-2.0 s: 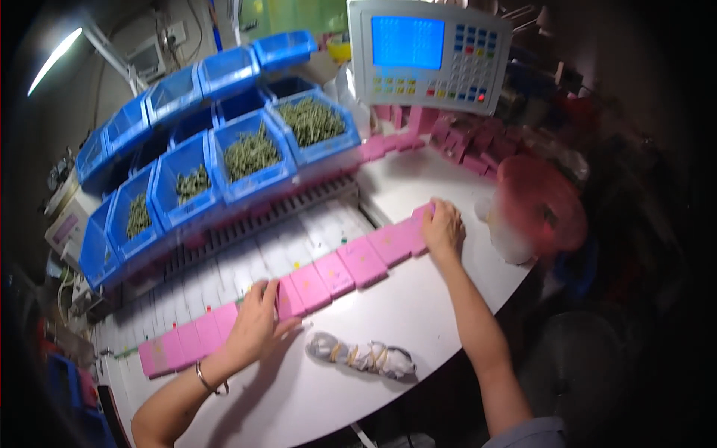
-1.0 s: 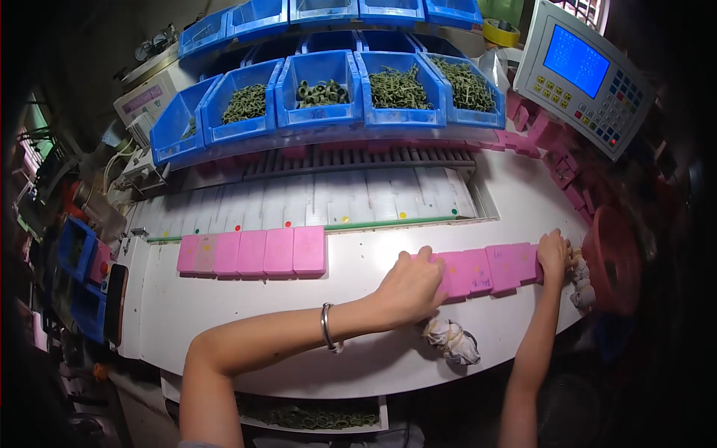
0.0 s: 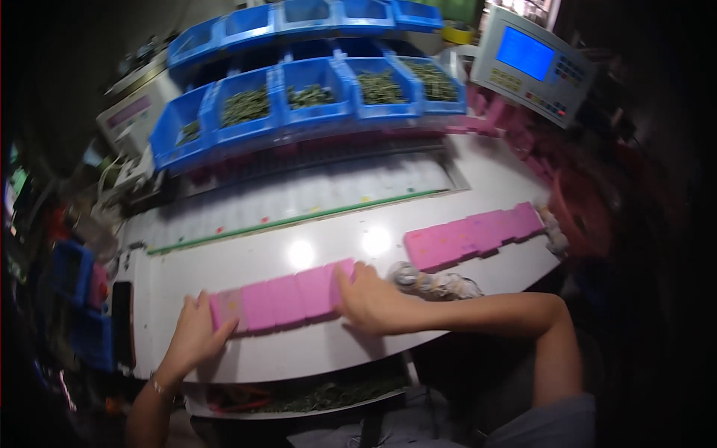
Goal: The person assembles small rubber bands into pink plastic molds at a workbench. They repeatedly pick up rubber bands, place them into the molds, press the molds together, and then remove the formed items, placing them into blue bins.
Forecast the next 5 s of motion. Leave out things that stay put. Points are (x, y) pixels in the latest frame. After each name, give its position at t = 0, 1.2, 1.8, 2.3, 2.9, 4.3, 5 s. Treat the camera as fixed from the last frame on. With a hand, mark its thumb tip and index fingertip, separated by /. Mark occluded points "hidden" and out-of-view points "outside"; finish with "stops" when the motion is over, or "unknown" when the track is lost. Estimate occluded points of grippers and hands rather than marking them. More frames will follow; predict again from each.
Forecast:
row of pink molds with one beige mold: (280, 301) (290, 320) (290, 320) (290, 320) (290, 320) (268, 291) (253, 292)
long row of pink molds with yellow and blue dots: (446, 125) (449, 127) (441, 153) (396, 206) (281, 251) (267, 242) (267, 242)
pink two-part mold: (339, 283) hidden (351, 294) (351, 294) (351, 294) (339, 274) (355, 302)
left hand: (232, 324)/(205, 300) (408, 147)/(404, 123) (432, 161)/(420, 126) (382, 227)/(368, 186) (236, 288)/(222, 240) (244, 324)/(215, 273) (347, 378)/(293, 328)
right hand: (339, 315)/(341, 270) (471, 125)/(474, 122) (475, 135)/(476, 129) (454, 183)/(456, 166) (351, 258)/(347, 207) (361, 299)/(337, 248) (371, 326)/(365, 265)

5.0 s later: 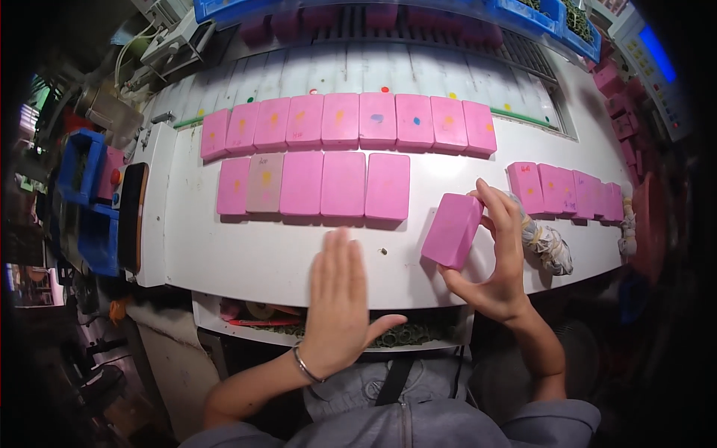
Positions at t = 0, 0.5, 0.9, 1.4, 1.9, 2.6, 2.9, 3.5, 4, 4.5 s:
pink two-part mold: (451, 230) (416, 251) (406, 273) (395, 277) (395, 277) (386, 321) (388, 329) (376, 313) (376, 306) (374, 323)
small green molded piece: hidden hidden hidden hidden (371, 266) (397, 294) (411, 309) (390, 296) (398, 289) (406, 265)
left hand: (399, 317)/(354, 242) (422, 285)/(399, 216) (403, 296)/(400, 230) (390, 278)/(376, 224) (370, 272)/(362, 224) (345, 272)/(406, 219) (367, 328)/(437, 268) (357, 245)/(405, 264) (373, 234)/(421, 268) (402, 294)/(392, 254)
right hand: (451, 263)/(478, 184) (421, 288)/(407, 273) (385, 306)/(416, 285) (409, 290)/(392, 276) (441, 302)/(412, 280) (423, 239)/(409, 261) (398, 246)/(372, 290) (405, 296)/(409, 283) (408, 293)/(414, 284) (418, 273)/(423, 262)

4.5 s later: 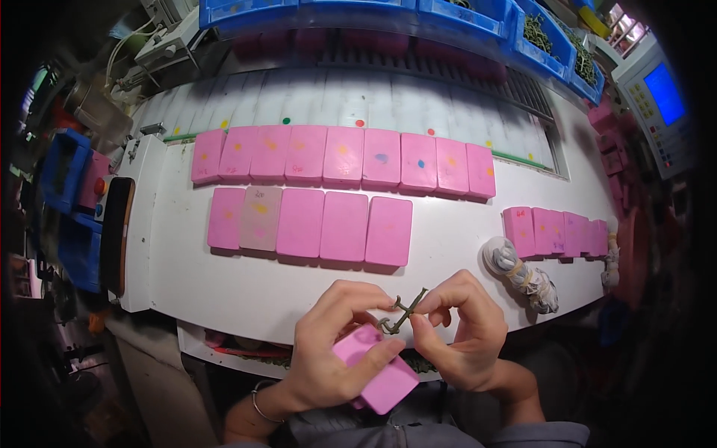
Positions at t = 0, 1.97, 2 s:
pink two-part mold: (376, 370) (396, 332) (394, 327)
left hand: (401, 340)/(392, 301) (395, 281)/(408, 284) (393, 279)/(409, 285)
right hand: (415, 318)/(423, 310) (574, 72)/(567, 51) (573, 66)/(567, 42)

